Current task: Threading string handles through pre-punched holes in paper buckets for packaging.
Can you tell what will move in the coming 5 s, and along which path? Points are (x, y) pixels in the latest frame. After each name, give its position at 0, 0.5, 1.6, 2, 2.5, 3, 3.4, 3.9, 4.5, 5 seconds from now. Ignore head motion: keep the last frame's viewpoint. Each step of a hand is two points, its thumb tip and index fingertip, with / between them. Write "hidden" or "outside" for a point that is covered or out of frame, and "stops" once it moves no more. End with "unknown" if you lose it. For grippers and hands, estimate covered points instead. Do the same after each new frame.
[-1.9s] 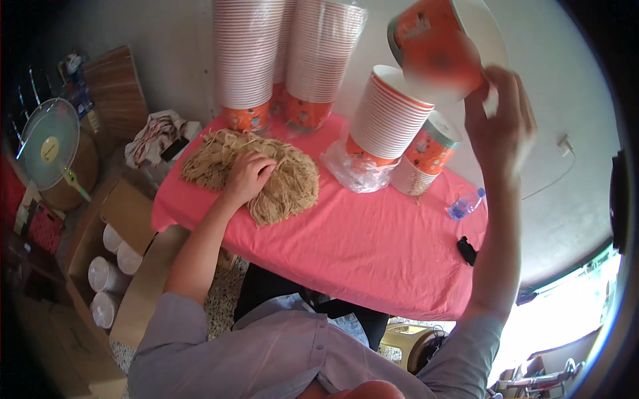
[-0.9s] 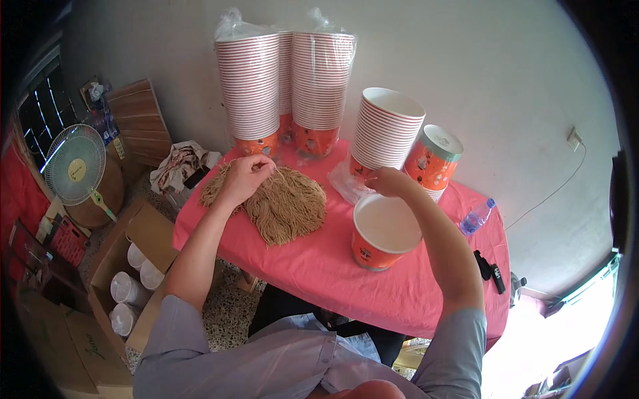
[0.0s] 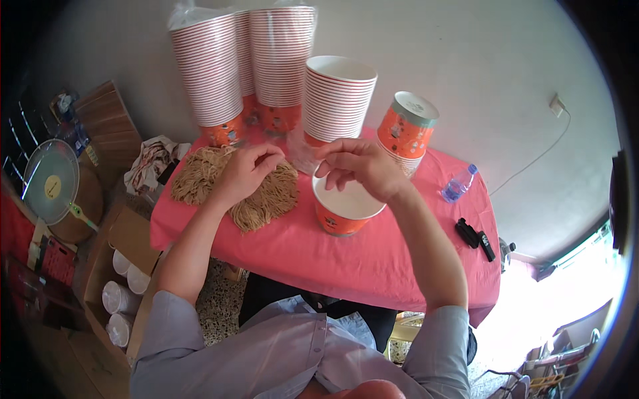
orange paper bucket: (346, 204) (346, 204) (346, 204) (346, 204) (346, 204) (344, 177) (347, 182) stops
tan piece of string: (298, 158) (332, 219) (385, 228) (385, 220) (388, 214) (389, 174) (362, 181) (364, 184) stops
left hand: (279, 160)/(279, 158) (322, 222)/(326, 215) (386, 234)/(380, 232) (385, 232)/(381, 229) (387, 228)/(387, 214) (364, 190)/(357, 179) (352, 185)/(351, 173) (350, 192)/(355, 173) (357, 198)/(362, 176) (363, 186)/(366, 181)
right hand: (332, 156)/(318, 156) (359, 209)/(342, 202) (393, 230)/(385, 222) (393, 224)/(385, 217) (400, 216)/(392, 214) (401, 170)/(393, 174) (367, 189)/(364, 190) (368, 188)/(365, 188) (370, 190)/(367, 190) (367, 194)/(365, 191)

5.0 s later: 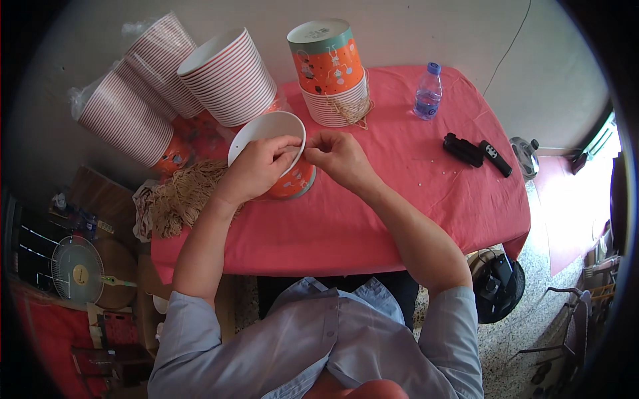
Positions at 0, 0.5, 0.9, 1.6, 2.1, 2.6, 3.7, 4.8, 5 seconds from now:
tan piece of string: (303, 150) (301, 147) (285, 124) (309, 94) (310, 93) (316, 105) stops
left hand: (293, 151)/(298, 143) (294, 147)/(293, 147) (262, 108)/(265, 113) (299, 93)/(310, 92) (304, 98)/(309, 106) (317, 124)/(321, 131) (309, 104)/(311, 113) (308, 111)/(309, 104) (311, 110)/(308, 106)
right hand: (309, 154)/(308, 152) (309, 149)/(308, 150) (317, 142)/(315, 139) (307, 97)/(312, 107) (320, 79)/(317, 86) (319, 79)/(309, 70) (323, 110)/(319, 109) (318, 94)/(316, 101) (314, 97)/(313, 106)

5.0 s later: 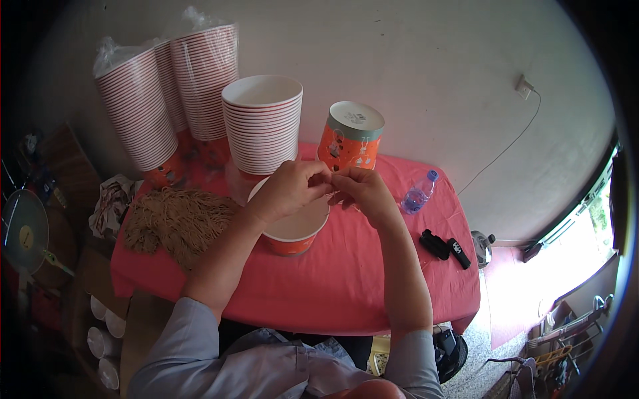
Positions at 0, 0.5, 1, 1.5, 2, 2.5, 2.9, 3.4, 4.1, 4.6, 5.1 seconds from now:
tan piece of string: (332, 182) (330, 182) (322, 191) (323, 195) (325, 192) (326, 194) (325, 195) (324, 193) (335, 187) stops
left hand: (330, 187)/(327, 181) (330, 190)/(325, 184) (316, 180)/(314, 177) (320, 184)/(319, 184) (323, 183)/(325, 183) (321, 184)/(325, 182) (319, 180)/(320, 182) (319, 180)/(320, 181) (330, 185)/(332, 184) (331, 186)/(333, 184) (336, 185)/(332, 183)
right hand: (336, 175)/(330, 182) (335, 175)/(330, 181) (334, 179)/(330, 185) (327, 191)/(328, 193) (327, 187)/(329, 188) (329, 188)/(331, 185) (337, 191)/(340, 190) (331, 191)/(333, 191) (345, 177)/(351, 181) (345, 174)/(341, 173) (344, 175)/(344, 175)

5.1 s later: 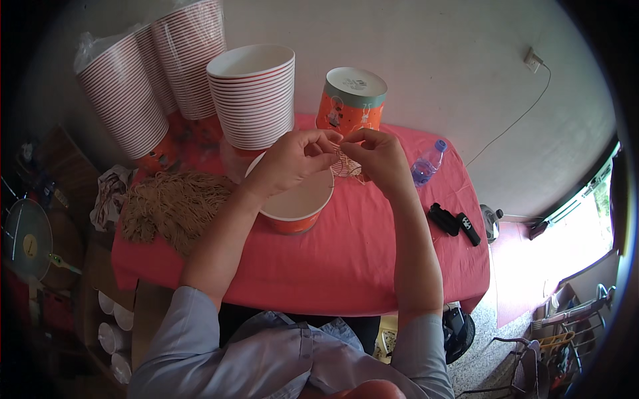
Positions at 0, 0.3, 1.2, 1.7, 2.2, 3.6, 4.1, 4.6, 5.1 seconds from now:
tan piece of string: (336, 155) (337, 157) (340, 147) (338, 146) (331, 146) (334, 143) (322, 138) (326, 144) (322, 144)
left hand: (338, 157)/(333, 155) (336, 156)/(332, 159) (333, 152)/(327, 156) (325, 147)/(322, 150) (309, 140)/(307, 139) (319, 132)/(320, 126) (307, 124)/(307, 125) (319, 140)/(319, 130) (316, 139)/(317, 142)
right hand: (346, 146)/(347, 146) (344, 145)/(346, 146) (358, 136)/(358, 139) (361, 134)/(361, 139) (361, 137)/(359, 140) (325, 155)/(326, 145) (327, 147)/(325, 135) (327, 147)/(324, 146) (324, 151)/(323, 151)

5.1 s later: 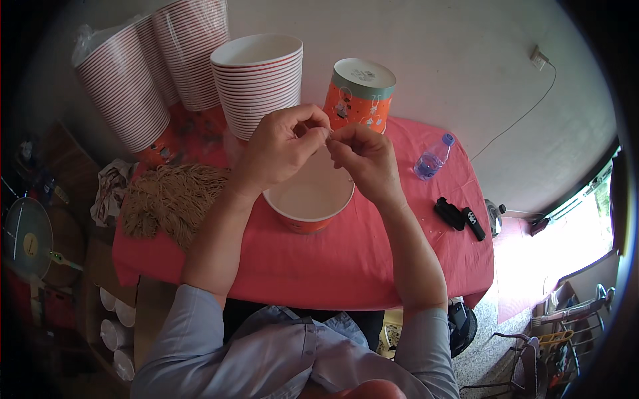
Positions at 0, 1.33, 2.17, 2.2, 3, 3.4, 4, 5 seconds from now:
orange paper bucket: (309, 192) (309, 192) (309, 192) (309, 192) (307, 188) (299, 192) (297, 211) (292, 215)
tan piece of string: (329, 136) (339, 150) (309, 118) (307, 118) (270, 100) (263, 104) (278, 87) (316, 88)
left hand: (323, 131)/(324, 134) (329, 131)/(331, 124) (269, 85)/(268, 75) (259, 82)/(258, 72) (201, 70)/(195, 59) (196, 74)/(190, 58) (267, 14)/(269, 9) outside
right hand: (331, 144)/(330, 144) (343, 140)/(333, 139) (339, 147)/(331, 146) (339, 149)/(331, 148) (339, 156)/(334, 150) (333, 157)/(333, 146) (315, 166)/(314, 152) (307, 170)/(308, 165)

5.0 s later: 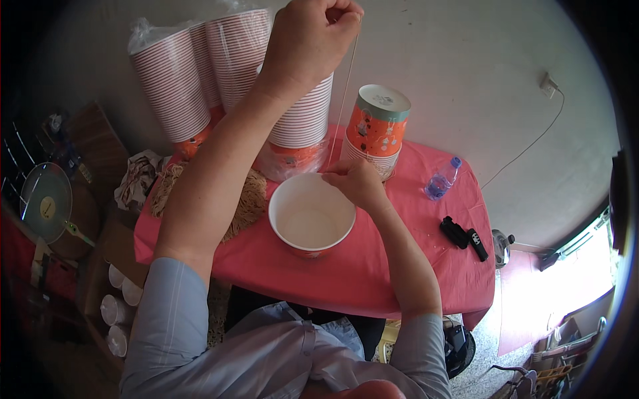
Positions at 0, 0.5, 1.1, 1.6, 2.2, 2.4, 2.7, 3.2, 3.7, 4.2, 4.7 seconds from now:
orange paper bucket: (312, 214) (320, 205) (320, 205) (320, 205) (320, 205) (320, 205) (320, 205) (319, 203) (329, 208) stops
tan piece of string: (342, 105) (342, 154) (310, 178) (312, 190) (304, 180) (307, 187) (301, 185) (301, 197) (359, 199) stops
left hand: (360, 11)/(356, 16) (337, 123)/(340, 115) (305, 184)/(307, 174) (302, 187)/(305, 176) (290, 185)/(290, 173) (292, 185)/(293, 173) (295, 188)/(295, 178) (288, 222)/(283, 196) (290, 244)/(288, 232) (294, 247)/(291, 236) (301, 247)/(298, 232)
right hand: (330, 177)/(330, 174) (371, 151)/(378, 127) (319, 180)/(318, 179) (314, 197)/(312, 180) (317, 184)/(316, 177) (313, 189)/(313, 171) (310, 189)/(308, 180) (314, 196)/(313, 194) (302, 211)/(304, 209) (299, 221)/(302, 219) (300, 222)/(303, 219)

